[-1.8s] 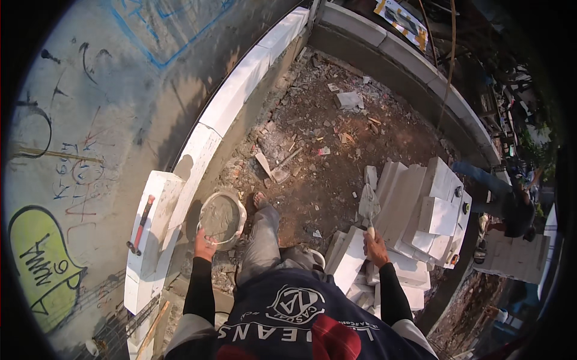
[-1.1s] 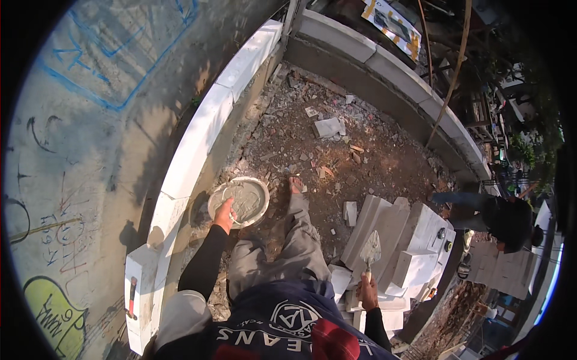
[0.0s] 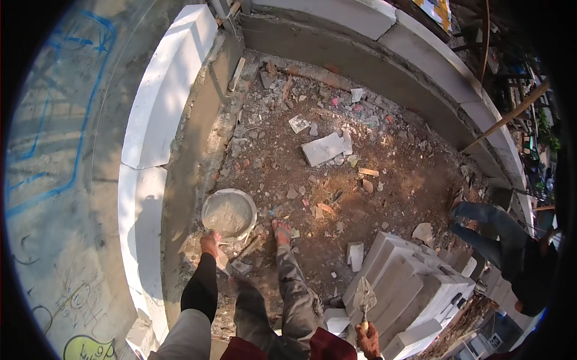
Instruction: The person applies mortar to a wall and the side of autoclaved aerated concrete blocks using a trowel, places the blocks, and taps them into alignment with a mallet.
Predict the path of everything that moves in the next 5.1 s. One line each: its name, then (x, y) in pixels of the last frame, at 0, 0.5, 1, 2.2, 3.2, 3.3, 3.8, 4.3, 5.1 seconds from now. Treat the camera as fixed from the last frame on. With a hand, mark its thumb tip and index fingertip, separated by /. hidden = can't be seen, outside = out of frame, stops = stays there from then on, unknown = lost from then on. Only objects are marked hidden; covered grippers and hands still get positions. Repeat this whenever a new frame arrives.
wooden-handled trowel: (364, 303) (356, 267) (314, 246) (251, 210) (147, 295) (144, 296) (153, 282) (173, 287) (160, 307)
left hand: (210, 227)/(212, 230) (225, 303)/(221, 301) (284, 332)/(269, 328) (288, 336)/(265, 335) (253, 335)/(235, 335) (249, 336)/(232, 334) (231, 331)/(215, 326) (230, 329)/(212, 321) (249, 335)/(232, 333)
right hand: (356, 326)/(360, 329) (357, 293)/(362, 296) (325, 270)/(333, 256) (258, 214)/(262, 204) (157, 298)/(152, 289) (154, 295)/(147, 291) (171, 283)/(168, 278) (195, 293)/(191, 287) (173, 317)/(173, 310)

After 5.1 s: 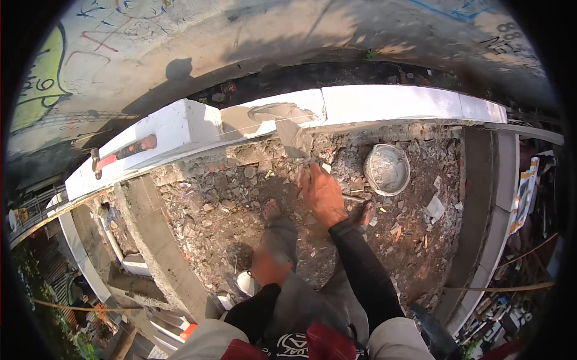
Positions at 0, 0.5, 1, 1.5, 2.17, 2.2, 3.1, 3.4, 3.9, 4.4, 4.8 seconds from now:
wooden-handled trowel: (297, 146) (286, 129) (344, 119) (329, 152) (245, 135) (250, 135) (318, 111) (379, 106) (417, 168) (383, 61) (298, 88)
left hand: (289, 265)/(264, 246) (285, 263)/(261, 242) (281, 260)/(256, 238) (280, 259)/(256, 237) (284, 263)/(258, 244) (283, 263)/(258, 244) (285, 263)/(259, 242) (287, 265)/(262, 245) (288, 265)/(263, 247) (292, 265)/(265, 248) (293, 269)/(265, 256)
right hand: (304, 176)/(311, 169) (287, 157)/(294, 160) (340, 143)/(349, 147) (328, 173)/(330, 175) (252, 168)/(262, 162) (254, 169)/(264, 162) (316, 143)/(324, 144) (379, 128)/(383, 134) (420, 208)/(425, 203) (413, 64)/(411, 58) (323, 94)/(321, 86)

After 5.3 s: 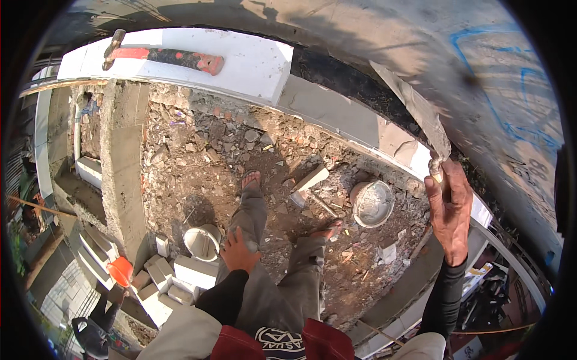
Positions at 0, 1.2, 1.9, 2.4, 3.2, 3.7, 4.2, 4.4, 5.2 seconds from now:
wooden-handled trowel: (424, 121) (407, 169) (391, 166) (412, 169) (370, 203) (380, 213) (427, 162) (428, 170) (438, 187)
left hand: (258, 255)/(238, 228) (255, 261)/(240, 235) (255, 250)/(239, 221) (253, 250)/(239, 222) (254, 268)/(245, 240) (257, 265)/(246, 237) (262, 259)/(251, 231) (261, 260)/(248, 232) (257, 252)/(245, 223)
right hand: (426, 181)/(436, 156) (393, 194)/(397, 184) (388, 189)/(372, 181) (397, 196)/(402, 187) (367, 212)/(365, 214) (377, 231)/(373, 229) (431, 188)/(436, 181) (427, 193)/(434, 186) (434, 199)/(427, 201)

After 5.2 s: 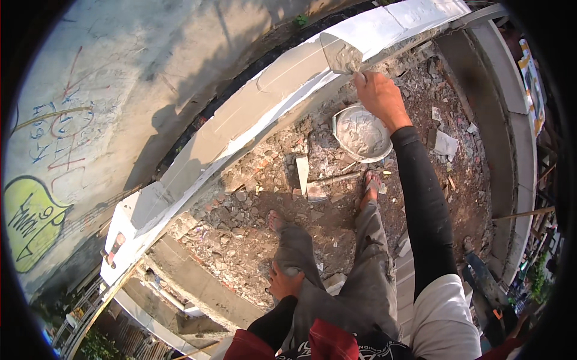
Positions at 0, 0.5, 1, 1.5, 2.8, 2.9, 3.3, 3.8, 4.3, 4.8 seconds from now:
wooden-handled trowel: (345, 58) (333, 95) (277, 99) (385, 64) (367, 150) (367, 147) (336, 156) (175, 190) (184, 205) (196, 219)
left hand: (303, 274)/(274, 262) (299, 273)/(270, 261) (302, 274)/(272, 261) (307, 273)/(279, 260) (320, 286)/(291, 272) (320, 286)/(292, 272) (309, 275)/(279, 264) (294, 272)/(266, 266) (293, 277)/(266, 270) (293, 279)/(266, 271)
right hand: (357, 73)/(364, 82) (342, 117)/(336, 127) (286, 120)/(298, 124) (405, 86)/(402, 93) (379, 162)/(379, 157) (380, 161)/(381, 156) (349, 177)/(348, 168) (196, 219)/(199, 205) (208, 226)/(203, 211) (216, 235)/(219, 218)

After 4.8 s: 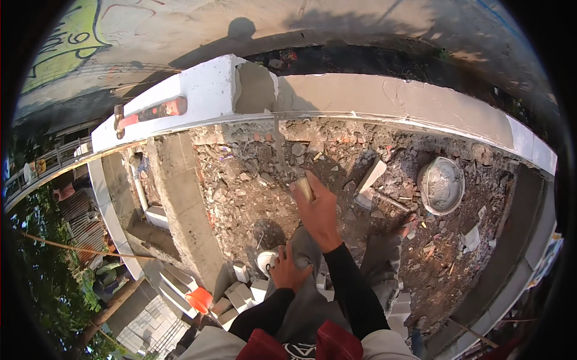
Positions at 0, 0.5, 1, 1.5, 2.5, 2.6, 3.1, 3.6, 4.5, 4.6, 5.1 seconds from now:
wooden-handled trowel: (281, 151) (264, 142) (280, 132) (300, 118) (286, 120) (275, 137) (257, 96) (288, 143) (264, 121) (267, 138) (254, 132)
right hand: (296, 185)/(309, 168) (282, 182)/(293, 164) (304, 169)/(299, 167) (320, 152)/(307, 155) (293, 156)/(302, 136) (293, 175)/(301, 158) (292, 138)/(282, 136) (298, 184)/(306, 166) (279, 168)/(280, 151) (278, 182)/(286, 163) (269, 180)/(278, 160)

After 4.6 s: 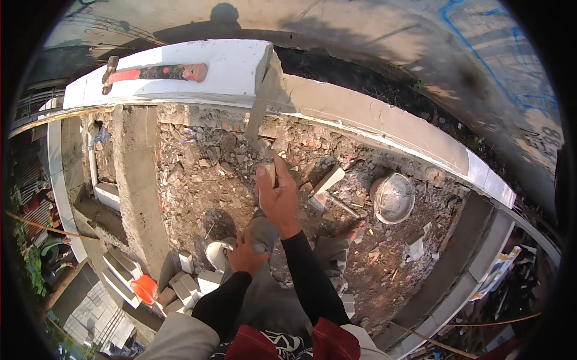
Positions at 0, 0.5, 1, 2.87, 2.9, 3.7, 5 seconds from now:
wooden-handled trowel: (257, 126) (248, 118) (397, 225) (460, 162) (461, 163) (411, 219) hidden
right hand: (261, 170)/(268, 153) (254, 166)/(262, 149) (385, 245)/(390, 244) (459, 193)/(460, 190) (457, 190)/(457, 189) (410, 239)/(413, 232) (366, 285)/(375, 267)

